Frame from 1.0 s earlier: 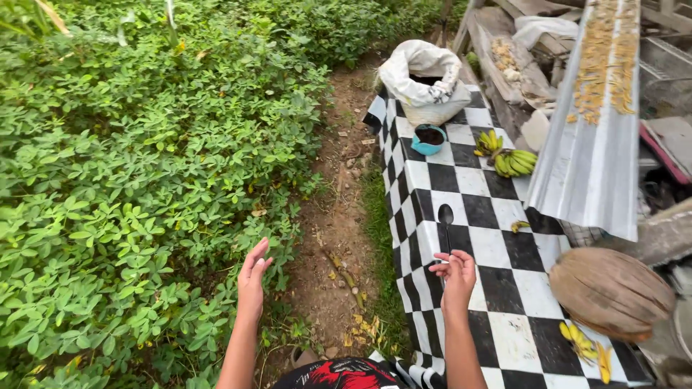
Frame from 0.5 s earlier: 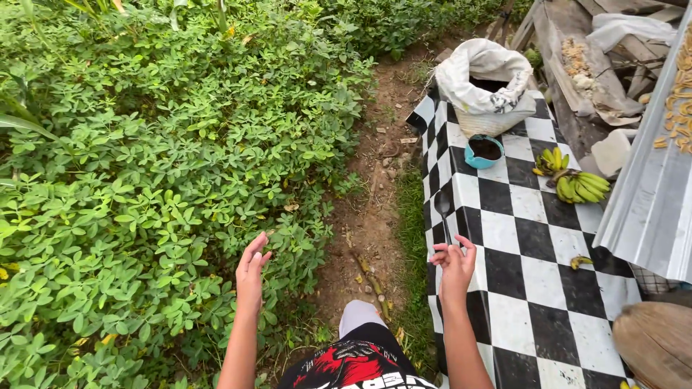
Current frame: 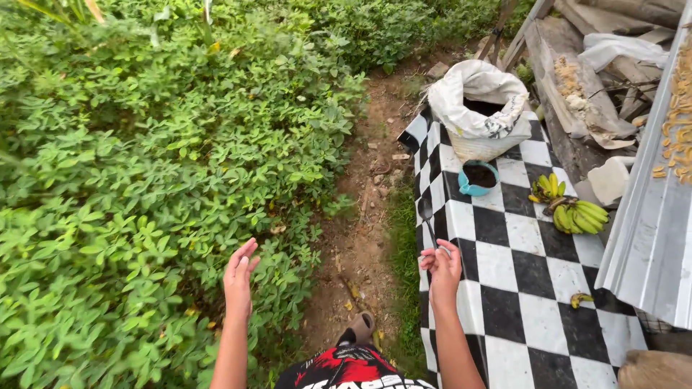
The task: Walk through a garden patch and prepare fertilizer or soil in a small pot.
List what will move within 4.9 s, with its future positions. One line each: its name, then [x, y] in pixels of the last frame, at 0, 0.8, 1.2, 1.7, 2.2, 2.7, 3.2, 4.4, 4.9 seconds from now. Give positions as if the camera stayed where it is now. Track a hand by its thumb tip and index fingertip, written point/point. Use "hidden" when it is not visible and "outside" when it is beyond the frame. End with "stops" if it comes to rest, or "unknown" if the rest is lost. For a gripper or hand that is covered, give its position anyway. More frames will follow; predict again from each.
black spoon: [428, 221] [485, 178] [488, 138] [465, 93] [489, 76] [501, 74] [484, 82] [478, 85] [470, 92]
left hand: [245, 260]/[250, 245] [336, 160]/[343, 154] [351, 107]/[359, 106] [345, 73]/[352, 72] [380, 46]/[386, 48] [440, 20]/[448, 20] [462, 10]/[471, 10] [475, 5]/[484, 8] [461, 3]/[469, 7]
right hand: [440, 252]/[438, 243] [485, 204]/[483, 201] [484, 159]/[483, 157] [463, 110]/[462, 109] [485, 90]/[489, 87] [504, 86]/[504, 83] [496, 86]/[492, 88] [483, 86]/[482, 90] [477, 90]/[474, 94]

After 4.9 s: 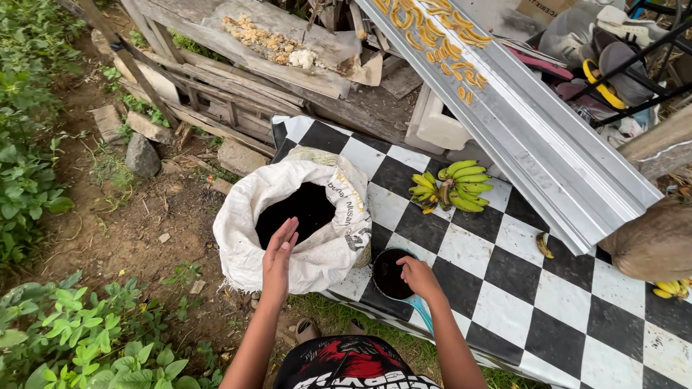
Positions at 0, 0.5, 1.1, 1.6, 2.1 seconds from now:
black spoon: [397, 269] [403, 269] [430, 282] [408, 268] [399, 271]
left hand: [288, 241]/[290, 219] [306, 230]/[312, 210] [343, 224]/[349, 204] [299, 251]/[301, 229] [290, 246]/[293, 224]
right hand: [404, 263]/[398, 262] [423, 274]/[414, 270] [451, 292]/[443, 285] [417, 262]/[410, 261] [410, 266]/[401, 265]

